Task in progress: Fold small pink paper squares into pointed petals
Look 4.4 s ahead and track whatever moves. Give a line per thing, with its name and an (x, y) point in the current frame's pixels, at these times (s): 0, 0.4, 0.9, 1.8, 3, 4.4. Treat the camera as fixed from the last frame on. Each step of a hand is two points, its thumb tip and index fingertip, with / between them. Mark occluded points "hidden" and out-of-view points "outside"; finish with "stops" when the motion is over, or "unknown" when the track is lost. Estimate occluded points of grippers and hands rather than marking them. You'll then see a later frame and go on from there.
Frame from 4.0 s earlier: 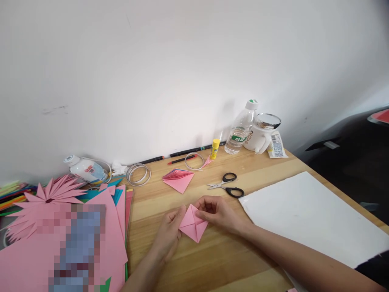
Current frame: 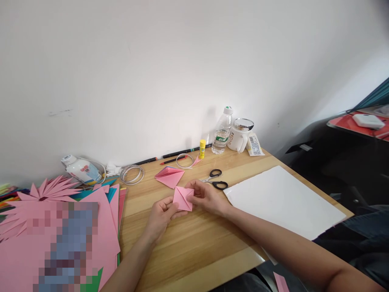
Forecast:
small pink folded paper square: (183, 199) (190, 211) (191, 213) (183, 202) (191, 221) (188, 219)
left hand: (184, 204)/(186, 198) (185, 206)/(189, 207) (187, 208)/(190, 212) (184, 203)/(186, 200) (180, 251)/(189, 234) (182, 248)/(189, 231)
right hand: (188, 200)/(187, 193) (187, 200)/(185, 198) (187, 199)/(190, 202) (196, 214)/(189, 212) (202, 234)/(199, 238) (196, 223)/(194, 229)

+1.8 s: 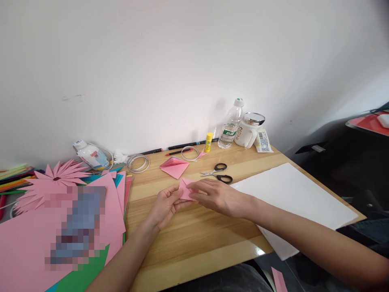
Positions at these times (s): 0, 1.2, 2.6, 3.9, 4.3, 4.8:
small pink folded paper square: (187, 191) (193, 209) (190, 207) stops
left hand: (187, 192)/(189, 189) (181, 235)/(191, 222) (183, 233)/(191, 219) (187, 217)/(185, 224) stops
right hand: (199, 202)/(192, 200) (203, 222)/(200, 226) (198, 212)/(195, 217) (196, 208)/(199, 214) stops

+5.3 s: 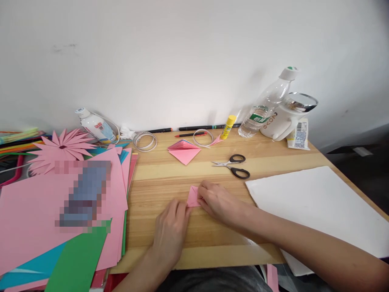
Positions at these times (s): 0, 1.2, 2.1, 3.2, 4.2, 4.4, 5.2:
small pink folded paper square: (194, 196) (197, 196) (196, 196) (203, 207) (203, 212) stops
left hand: (188, 211)/(188, 213) (206, 229)/(201, 212) (211, 236)/(206, 209) (197, 237)/(204, 219) (200, 239)/(201, 223) (197, 238)/(200, 224) (196, 237)/(198, 224)
right hand: (201, 198)/(203, 202) (208, 197)/(204, 196) (206, 200)/(206, 204) (207, 198)/(205, 197) (205, 208)/(198, 207) (206, 209)/(197, 205) (213, 215)/(201, 208)

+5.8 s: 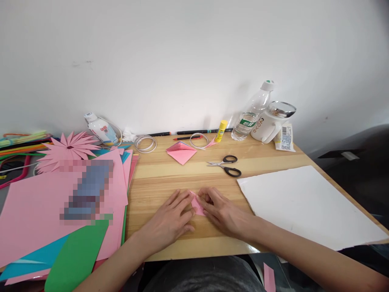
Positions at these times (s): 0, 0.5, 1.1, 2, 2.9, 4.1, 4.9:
small pink folded paper square: (197, 204) (198, 205) (198, 205) (197, 204) (197, 206) (194, 184) (195, 192)
left hand: (193, 228)/(192, 218) (194, 230)/(195, 214) (195, 230)/(196, 216) (194, 229)/(196, 215) (193, 234)/(197, 212) (187, 183)/(190, 186) (192, 186)/(187, 191)
right hand: (207, 211)/(198, 209) (205, 207)/(199, 210) (200, 201)/(190, 198) (199, 202)/(191, 202) (191, 196)/(195, 195) (192, 186)/(194, 178) (195, 188)/(191, 191)

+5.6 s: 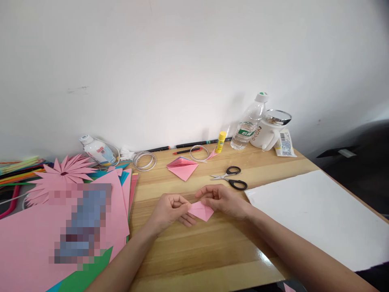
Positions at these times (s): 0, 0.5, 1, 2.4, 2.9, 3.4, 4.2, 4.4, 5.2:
small pink folded paper square: (201, 211) (197, 213) (198, 214) (194, 204) (193, 202) (193, 203) (195, 204) stops
left hand: (196, 205)/(192, 210) (199, 207)/(194, 213) (201, 209)/(197, 215) (196, 199)/(192, 204) (199, 205)/(197, 205) (195, 202)/(193, 197) (195, 204)/(193, 201) stops

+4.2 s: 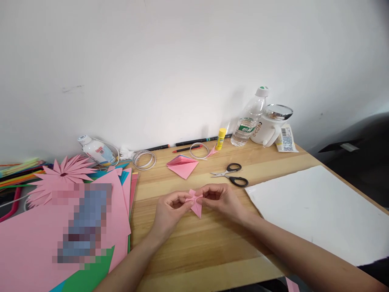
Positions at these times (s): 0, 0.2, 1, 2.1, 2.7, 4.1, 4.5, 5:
small pink folded paper square: (195, 203) (195, 203) (196, 204) (195, 207) (195, 210) (193, 208) (192, 204) (191, 193)

